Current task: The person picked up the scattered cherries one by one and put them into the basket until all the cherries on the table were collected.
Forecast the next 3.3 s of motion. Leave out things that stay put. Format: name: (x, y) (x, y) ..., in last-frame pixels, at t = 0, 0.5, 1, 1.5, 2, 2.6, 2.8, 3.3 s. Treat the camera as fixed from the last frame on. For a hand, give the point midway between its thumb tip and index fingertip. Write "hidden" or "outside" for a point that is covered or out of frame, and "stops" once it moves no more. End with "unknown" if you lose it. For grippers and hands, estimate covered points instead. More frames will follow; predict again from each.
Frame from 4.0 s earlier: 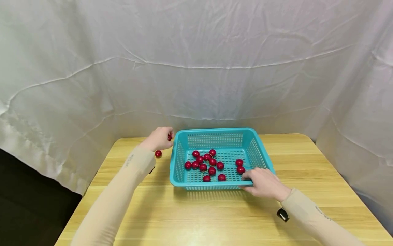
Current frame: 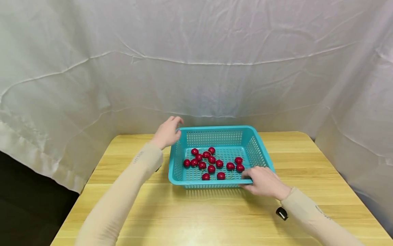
red cherry: hidden hidden (157, 153) (158, 159) (155, 157) (156, 143) (159, 138) (177, 125)

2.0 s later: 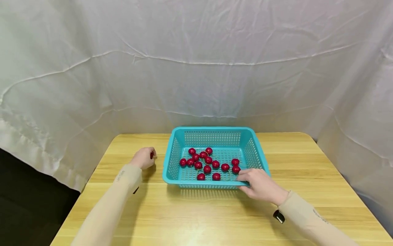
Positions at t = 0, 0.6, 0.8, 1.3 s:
red cherry: (152, 155) (153, 141) (156, 136) (174, 124)
left hand: (155, 158) (157, 143) (160, 138) (177, 127)
right hand: (238, 186) (236, 185) (240, 179) (260, 162)

